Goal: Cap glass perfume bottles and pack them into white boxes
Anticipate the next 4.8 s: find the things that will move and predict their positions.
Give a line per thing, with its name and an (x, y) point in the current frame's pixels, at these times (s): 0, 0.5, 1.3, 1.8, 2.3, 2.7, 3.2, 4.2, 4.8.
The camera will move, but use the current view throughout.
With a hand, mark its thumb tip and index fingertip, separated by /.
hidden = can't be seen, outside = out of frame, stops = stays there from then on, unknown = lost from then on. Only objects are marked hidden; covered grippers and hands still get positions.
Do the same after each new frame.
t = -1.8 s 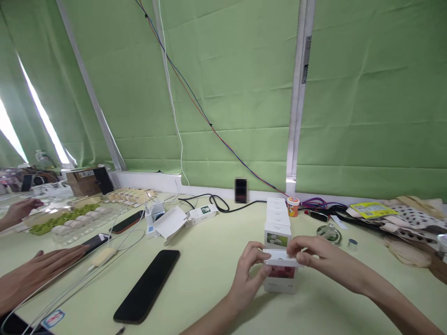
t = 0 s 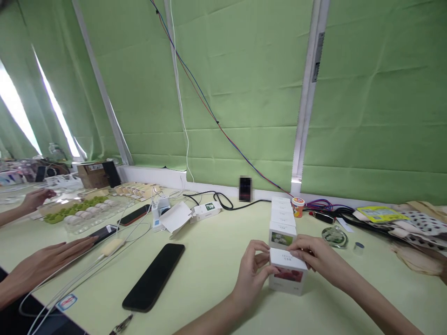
white box with pink flower picture: (287, 274) (287, 273) (285, 274) (275, 275) (277, 270) (276, 270) (276, 271) (279, 255) (279, 257)
left hand: (278, 267)/(270, 255) (274, 260)/(282, 254) (283, 274)/(274, 246) (274, 267)/(271, 244) (279, 280)/(268, 235) (273, 258)/(267, 238) (269, 254)/(268, 238) (258, 200)/(253, 187) (251, 195)/(247, 184)
right hand: (291, 250)/(287, 260) (289, 246)/(286, 253) (293, 272)/(292, 245) (274, 300)/(290, 245) (279, 293)/(292, 242) (278, 298)/(291, 243) (281, 295)/(289, 243) (284, 265)/(287, 248) (288, 265)/(286, 252)

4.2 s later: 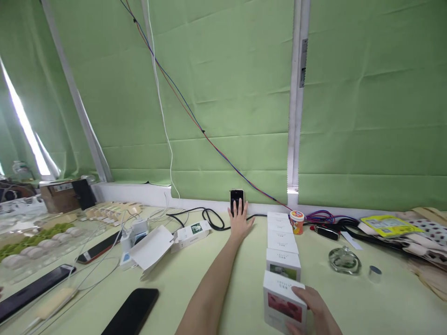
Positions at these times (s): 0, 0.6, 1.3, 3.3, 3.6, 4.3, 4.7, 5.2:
white box with pink flower picture: (284, 303) (284, 292) outside outside stops
white box with white flower picture: (193, 233) (193, 233) (193, 233) (203, 247) (204, 253) (218, 265) (282, 326) (260, 334)
left hand: (253, 217)/(246, 202) (245, 212)/(239, 198) (251, 255)/(248, 240) (211, 251)/(208, 243) (219, 263)/(209, 241) (215, 261)/(220, 253) (232, 298)/(248, 294) (177, 270)/(189, 259)

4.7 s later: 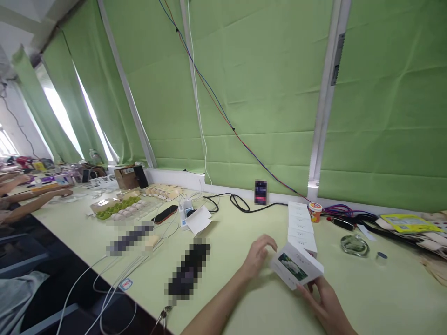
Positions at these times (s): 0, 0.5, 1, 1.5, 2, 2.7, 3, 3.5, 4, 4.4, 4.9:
white box with white flower picture: (296, 267) (281, 270) (280, 272) (286, 269) (281, 263) (278, 276) (275, 281) (286, 265) (283, 256) (279, 253) (279, 252)
white folded cardboard insert: (199, 220) (204, 219) (271, 238) (268, 237) (268, 236) (244, 216) stops
left hand: (265, 245)/(273, 248) (220, 231)/(227, 225) (259, 235)/(259, 230) (270, 247)/(264, 231) (261, 237)/(265, 236) (259, 232)/(259, 226) (278, 258)/(280, 258) (253, 234)/(272, 238) (269, 248)/(274, 239) (267, 238)/(258, 234) (267, 234)/(259, 236)
right hand: (301, 282)/(301, 273) (294, 286)/(291, 266) (296, 284)/(294, 261) (300, 282)/(296, 258) (291, 286)/(287, 265) (303, 277)/(298, 257) (299, 285)/(289, 266) (313, 272)/(303, 262) (309, 280)/(300, 257) (301, 282)/(293, 255) (298, 276)/(295, 251)

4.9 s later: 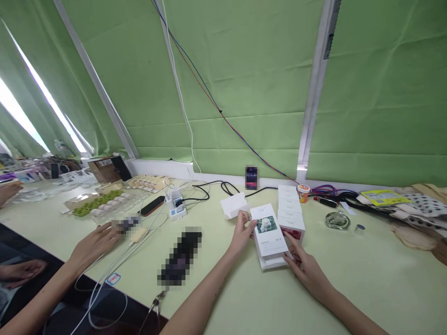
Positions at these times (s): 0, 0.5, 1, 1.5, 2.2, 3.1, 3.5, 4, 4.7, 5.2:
white box with white flower picture: (268, 234) (272, 231) (280, 222) (283, 218) (280, 234) (283, 224) (282, 225) (282, 221) stops
left hand: (256, 219)/(249, 221) (261, 225)/(252, 229) (279, 257)/(265, 232) (278, 244)/(268, 237) (266, 255)/(266, 258) (269, 243)/(266, 249) (267, 242)/(267, 243) (268, 242)/(266, 244) (265, 238)/(266, 242) (265, 239)/(265, 241)
right hand: (286, 254)/(283, 232) (292, 251)/(294, 251) (292, 248)/(290, 251) (292, 244)/(290, 246) unknown

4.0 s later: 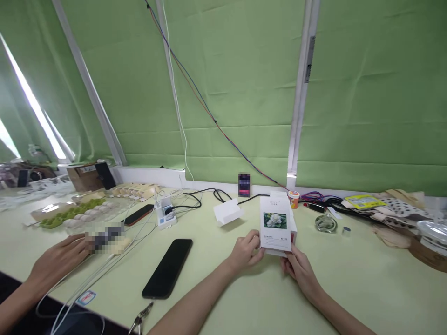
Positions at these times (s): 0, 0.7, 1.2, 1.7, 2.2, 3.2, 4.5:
left hand: (261, 248)/(260, 251) (259, 243)/(260, 248) (259, 245)/(259, 248) (260, 244)/(260, 247) (265, 248)/(259, 258) (266, 243)/(270, 230) (271, 252)/(270, 233)
right hand: (284, 249)/(276, 252) (281, 254)/(280, 268) (282, 252)/(283, 267) (282, 253)/(288, 270) (288, 252)/(284, 253) (288, 255)/(290, 242) (290, 253)/(292, 245)

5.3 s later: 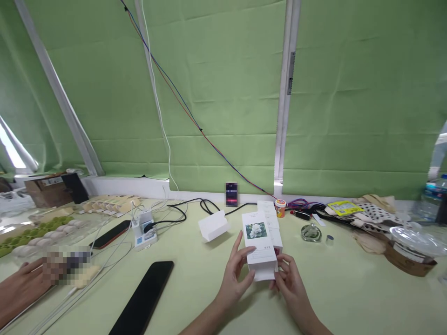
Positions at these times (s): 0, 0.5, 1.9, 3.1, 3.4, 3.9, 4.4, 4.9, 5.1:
left hand: (255, 271)/(255, 250) (255, 271)/(257, 250) (258, 274)/(259, 254) (261, 275)/(261, 259) (262, 274)/(261, 258) (258, 269)/(258, 254) (257, 268)/(257, 252) (254, 266)/(258, 255) (252, 264)/(259, 256)
right hand: (276, 269)/(277, 259) (277, 267)/(278, 257) (277, 266)/(279, 257) (278, 269)/(281, 265) (278, 268)/(280, 265) (278, 270)/(278, 267) (271, 278)/(276, 268) (274, 278)/(278, 255) (276, 276)/(279, 256)

